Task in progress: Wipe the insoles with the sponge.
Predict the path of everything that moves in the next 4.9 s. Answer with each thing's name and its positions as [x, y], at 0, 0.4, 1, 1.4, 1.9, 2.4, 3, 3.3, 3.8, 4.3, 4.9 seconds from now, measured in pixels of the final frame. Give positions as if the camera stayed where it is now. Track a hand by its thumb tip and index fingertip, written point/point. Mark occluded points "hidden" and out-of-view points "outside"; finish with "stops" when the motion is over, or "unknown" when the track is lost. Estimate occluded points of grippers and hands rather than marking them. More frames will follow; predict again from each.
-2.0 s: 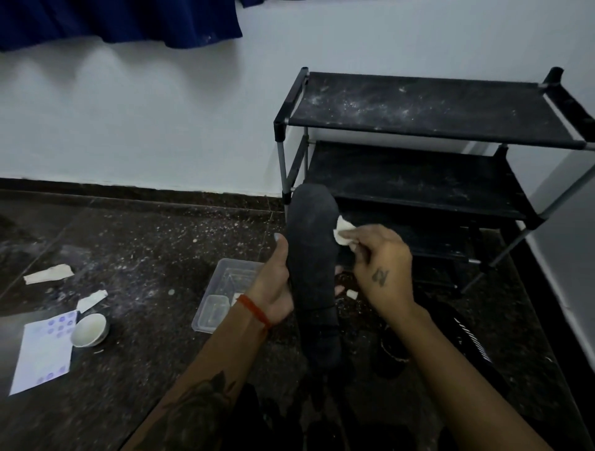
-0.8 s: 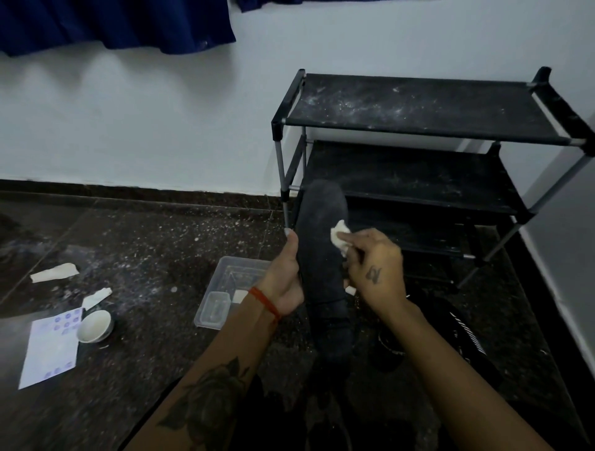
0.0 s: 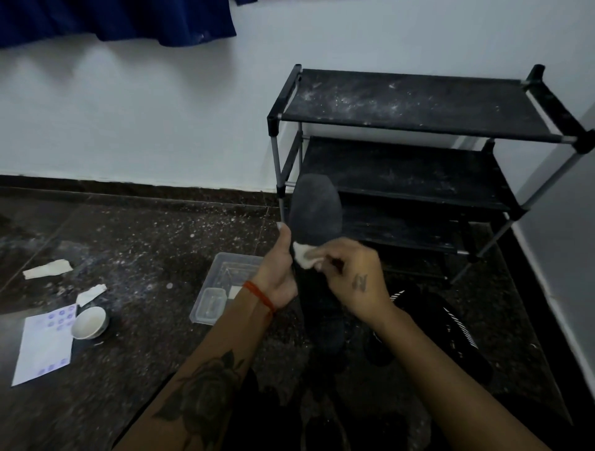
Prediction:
black insole: [316, 272] [313, 260] [328, 255] [317, 242] [309, 237] [311, 236] [311, 228] [306, 231] [303, 232] stops
small white sponge piece: [304, 255] [330, 243] [334, 232] [314, 270] [307, 274] [321, 251] [312, 257] [305, 280] [307, 283] [312, 293] [316, 249]
left hand: [283, 222]/[326, 233] [280, 221]/[323, 230] [308, 232]/[341, 243] [293, 229]/[326, 239] [283, 224]/[315, 232] [289, 224]/[336, 237] [288, 222]/[337, 239] [283, 222]/[332, 235] [277, 222]/[327, 230] [274, 222]/[319, 227] [280, 222]/[330, 233]
right hand: [321, 264]/[307, 256] [338, 253]/[330, 247] [346, 239]/[337, 235] [336, 270]/[319, 273] [326, 278]/[309, 277] [330, 256]/[319, 249] [333, 262]/[317, 260] [323, 277]/[307, 279] [324, 278]/[307, 281] [328, 285]/[311, 291] [334, 259]/[319, 252]

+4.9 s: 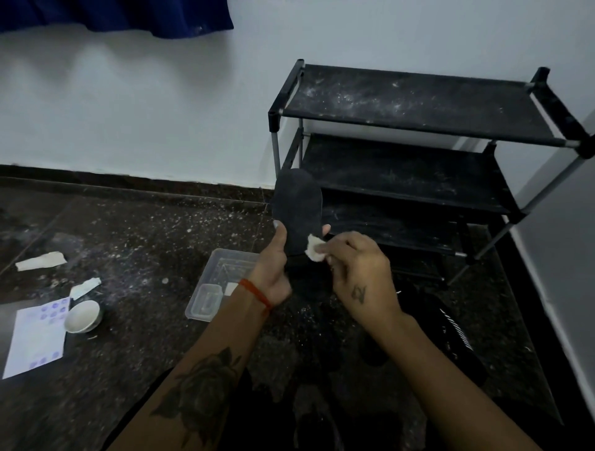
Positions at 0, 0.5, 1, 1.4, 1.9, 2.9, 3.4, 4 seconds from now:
black insole: [300, 234] [302, 238] [305, 242] [314, 243] [307, 258] [325, 276] [324, 277] [320, 290]
small white sponge piece: [315, 248] [321, 243] [315, 240] [339, 237] [321, 259] [337, 227] [336, 231] [326, 244]
left hand: [279, 220]/[330, 232] [287, 225]/[323, 236] [295, 231]/[316, 233] [299, 234]/[317, 233] [275, 221]/[318, 228] [302, 233]/[341, 247] [299, 231]/[339, 248] [299, 246]/[336, 259]
right hand: [333, 259]/[319, 251] [335, 262]/[321, 248] [328, 251]/[317, 238] [340, 240]/[335, 232] [323, 258]/[319, 255] [344, 247]/[335, 227] [351, 253]/[336, 236] [340, 260]/[329, 246]

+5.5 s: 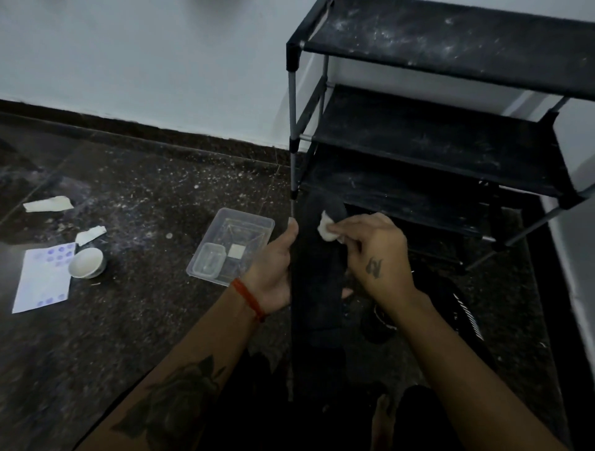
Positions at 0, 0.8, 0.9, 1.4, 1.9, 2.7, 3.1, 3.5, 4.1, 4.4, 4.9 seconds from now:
black insole: [318, 293] [308, 286] [309, 284] [306, 286] [307, 286] [307, 285] [307, 275] [303, 268] [298, 256] [306, 246] [305, 245]
small white sponge piece: [327, 227] [296, 248] [311, 244] [323, 240] [318, 241] [317, 213] [314, 235] [299, 247] [290, 237] [306, 239] [307, 233]
left hand: [298, 219]/[340, 234] [290, 220]/[325, 231] [291, 219]/[328, 231] [290, 218]/[328, 233] [295, 219]/[332, 233] [291, 215]/[329, 229] [277, 210]/[316, 223] [272, 207]/[307, 218] [282, 214]/[318, 227] [279, 210]/[314, 223] [281, 209]/[320, 222]
right hand: [350, 237]/[331, 229] [308, 240]/[295, 249] [332, 240]/[312, 240] [342, 241]/[323, 235] [341, 236]/[318, 235] [337, 224]/[320, 212] [335, 240]/[315, 234] [315, 253]/[299, 248] [306, 238]/[294, 240] [328, 242]/[308, 239] [326, 239]/[309, 236]

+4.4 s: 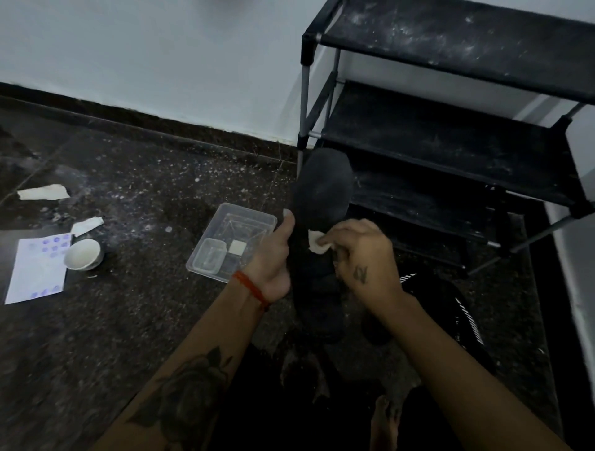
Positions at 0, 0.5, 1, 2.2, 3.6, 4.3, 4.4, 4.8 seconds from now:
black insole: [316, 249] [316, 248] [312, 234] [310, 216] [312, 216] [302, 222] [303, 223] [302, 231]
small white sponge piece: [317, 242] [319, 236] [308, 250] [300, 262] [299, 249] [319, 270] [314, 260] [310, 293]
left hand: [290, 211]/[325, 226] [293, 210]/[332, 224] [285, 209]/[325, 223] [284, 207]/[327, 218] [289, 210]/[330, 229] [275, 207]/[316, 219] [277, 206]/[323, 220] [277, 211]/[321, 220]
right hand: [340, 246]/[320, 243] [338, 243]/[321, 239] [330, 254]/[309, 252] [319, 263]/[303, 267] [321, 255]/[300, 252] [338, 262]/[318, 272] [336, 255]/[315, 260] [321, 277]/[308, 299]

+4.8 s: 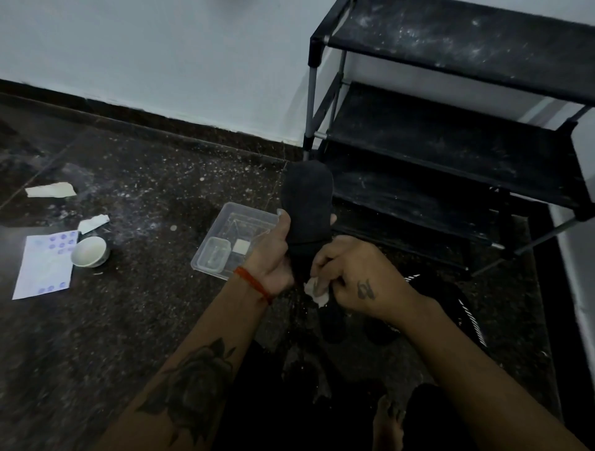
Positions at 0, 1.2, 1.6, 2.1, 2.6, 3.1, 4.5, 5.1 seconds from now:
black insole: [308, 231] [305, 248] [290, 272] [281, 292] [281, 284] [281, 284] hidden hidden
black insole: [333, 321] [333, 321] [333, 321] [333, 321] [323, 300] [323, 300] [331, 316] [344, 297]
small white sponge piece: [316, 291] [322, 236] [298, 261] [288, 289] [329, 284] [329, 285] [351, 291] [336, 225]
left hand: [284, 210]/[327, 220] [292, 252]/[295, 235] [280, 275]/[279, 272] [271, 297]/[266, 302] [307, 288]/[305, 290] [311, 285]/[311, 291] [296, 235]/[370, 255] [318, 230]/[367, 242]
right hand: [327, 276]/[314, 297] [323, 237]/[319, 234] [300, 262]/[297, 260] [287, 293]/[286, 291] [329, 287]/[326, 286] [328, 288]/[325, 287] [352, 291]/[348, 285] [353, 240]/[337, 231]

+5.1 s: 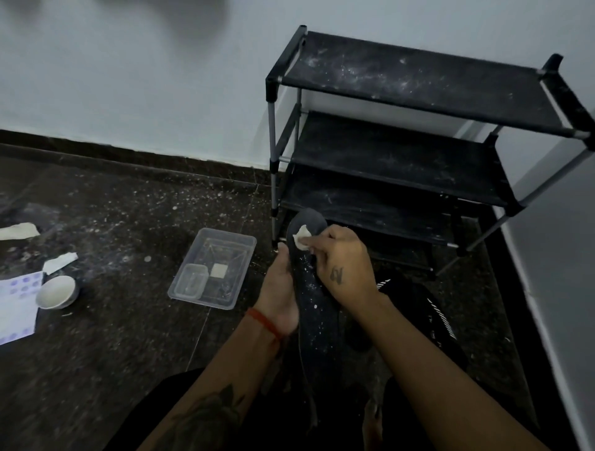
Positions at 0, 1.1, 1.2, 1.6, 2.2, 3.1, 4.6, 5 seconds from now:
black insole: [316, 302] [318, 303] [316, 301] [314, 302] [310, 299] [312, 294] [314, 272] [313, 271]
small white sponge piece: [302, 237] [296, 237] [308, 236] [294, 250] [297, 257] [308, 253] [323, 233] [316, 247]
left hand: [286, 243]/[330, 249] [291, 237]/[333, 247] [288, 238]/[335, 250] [287, 240]/[329, 254] [282, 241]/[325, 255] [285, 240]/[326, 251] [298, 239]/[334, 250] [289, 242]/[331, 253]
right hand: [318, 249]/[303, 243] [312, 251]/[297, 244] [322, 247]/[308, 242] [313, 261]/[295, 256] [315, 264]/[299, 261] [313, 258]/[303, 250] [333, 243]/[325, 235] [329, 256]/[315, 250]

